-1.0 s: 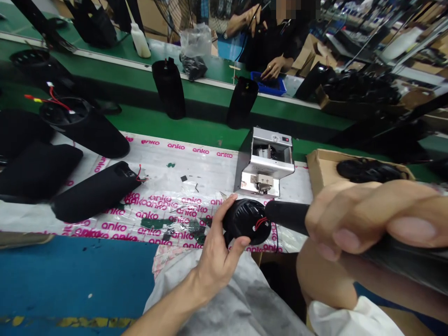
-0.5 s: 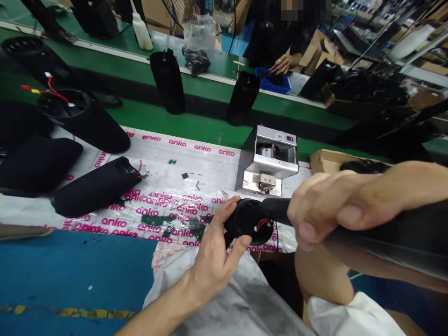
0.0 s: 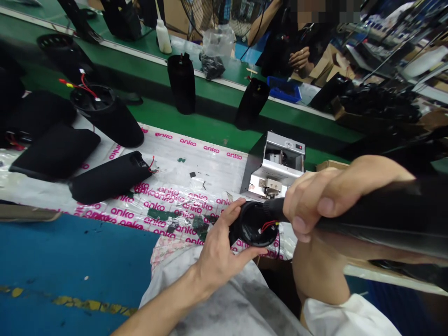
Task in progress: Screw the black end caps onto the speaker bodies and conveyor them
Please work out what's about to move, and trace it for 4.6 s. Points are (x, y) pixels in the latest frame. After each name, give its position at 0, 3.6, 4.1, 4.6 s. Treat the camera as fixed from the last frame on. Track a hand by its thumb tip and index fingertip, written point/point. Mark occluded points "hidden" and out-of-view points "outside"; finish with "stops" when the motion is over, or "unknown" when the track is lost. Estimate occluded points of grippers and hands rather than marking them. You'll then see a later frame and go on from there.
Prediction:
black electric screwdriver: (371, 213) (355, 268) (355, 285) (356, 307)
left hand: (267, 251)/(243, 207) (249, 248)/(242, 213) (249, 248)/(241, 212) (246, 245)/(241, 214)
right hand: (389, 197)/(334, 188) (426, 307)/(374, 281) unknown

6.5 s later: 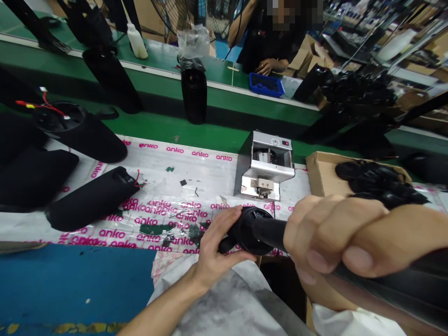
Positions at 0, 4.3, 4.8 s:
black cylindrical speaker body: hidden (164, 88) (120, 40)
left hand: (258, 264)/(241, 211) (169, 68)/(163, 59) (137, 55)/outside

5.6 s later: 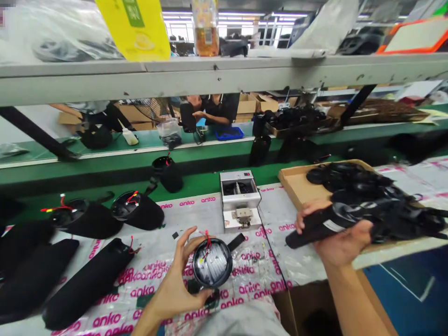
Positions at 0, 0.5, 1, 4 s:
black electric screwdriver: (326, 224) (297, 221) (304, 203) (290, 206)
black cylindrical speaker body: (211, 265) (222, 267) (234, 270) (218, 273)
left hand: (208, 290)/(193, 229) (204, 256)/(218, 241) (228, 242)/(248, 250) (224, 241)/(239, 258)
right hand: (377, 224)/(310, 217) (319, 219)/(285, 214) (372, 201)/(276, 202) (356, 196)/(269, 202)

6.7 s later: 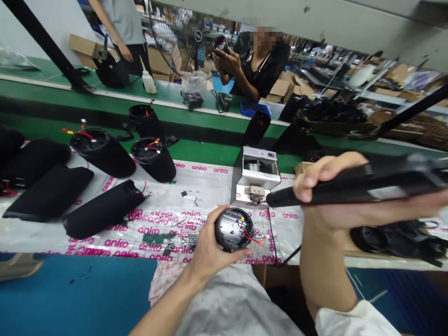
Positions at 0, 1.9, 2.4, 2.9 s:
black electric screwdriver: (354, 185) hidden hidden (338, 181)
left hand: (250, 251)/(224, 208) (242, 257)/(230, 207) (240, 256)/(230, 209) (213, 248)/(220, 233)

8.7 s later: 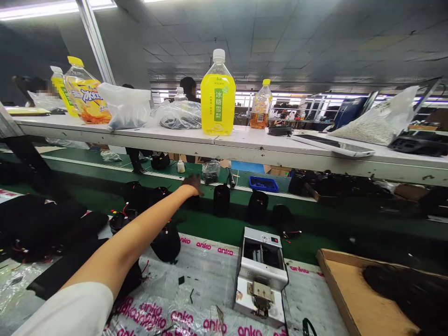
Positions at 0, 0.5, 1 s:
black cylindrical speaker body: (221, 200) (222, 197) (202, 282)
left hand: (205, 187)/(202, 181) (230, 194)/(227, 187) (194, 302)/(201, 229)

